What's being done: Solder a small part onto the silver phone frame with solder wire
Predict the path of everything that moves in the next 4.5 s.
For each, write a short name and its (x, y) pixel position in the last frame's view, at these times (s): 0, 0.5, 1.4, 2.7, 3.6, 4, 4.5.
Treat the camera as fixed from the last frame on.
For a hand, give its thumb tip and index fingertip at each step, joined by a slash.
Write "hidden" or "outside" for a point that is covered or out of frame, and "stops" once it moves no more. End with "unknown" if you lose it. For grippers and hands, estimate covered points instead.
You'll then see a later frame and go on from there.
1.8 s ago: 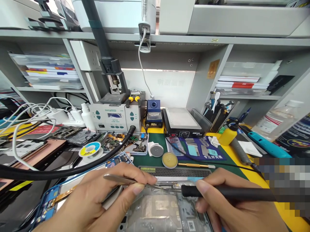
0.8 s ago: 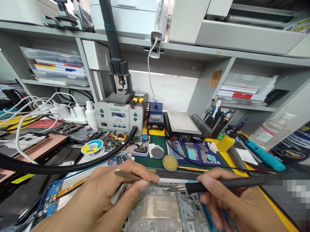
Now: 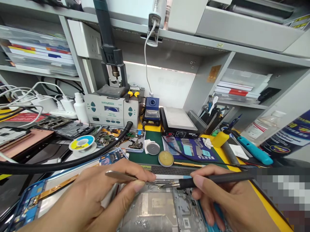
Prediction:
metal tweezers: (131, 179) (130, 179) (131, 180) hidden (127, 186) (126, 187) (125, 189)
left hand: (138, 179)/(147, 177) (136, 185)/(144, 179) (140, 182)/(147, 180) unknown
right hand: (184, 177)/(190, 181) (188, 170)/(190, 182) (188, 171)/(189, 182) stops

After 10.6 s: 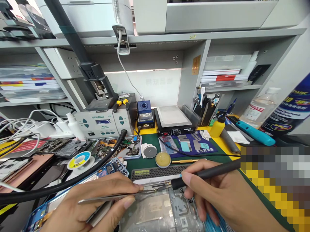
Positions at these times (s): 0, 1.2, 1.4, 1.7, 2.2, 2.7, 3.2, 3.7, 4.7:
black soldering iron: (203, 175) (204, 178) (205, 180) (207, 181) (207, 179) (208, 179) stops
right hand: (173, 176)/(183, 181) (177, 183)/(181, 182) (179, 182)/(182, 184) (179, 186)/(182, 186) (180, 183)/(184, 183) (180, 182)/(184, 183) stops

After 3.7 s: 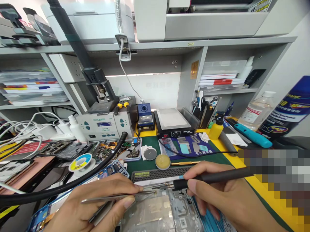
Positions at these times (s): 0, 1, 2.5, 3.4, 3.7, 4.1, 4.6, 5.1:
black soldering iron: (207, 179) (207, 178) (204, 181) (204, 182) (205, 182) (207, 184) (206, 186) (205, 183)
right hand: (180, 180)/(184, 184) (180, 181)/(184, 184) (180, 183)/(182, 187) (178, 187)/(181, 188) (178, 187)/(180, 188) (178, 187)/(181, 190) (179, 191)/(180, 195) (176, 185)/(182, 188)

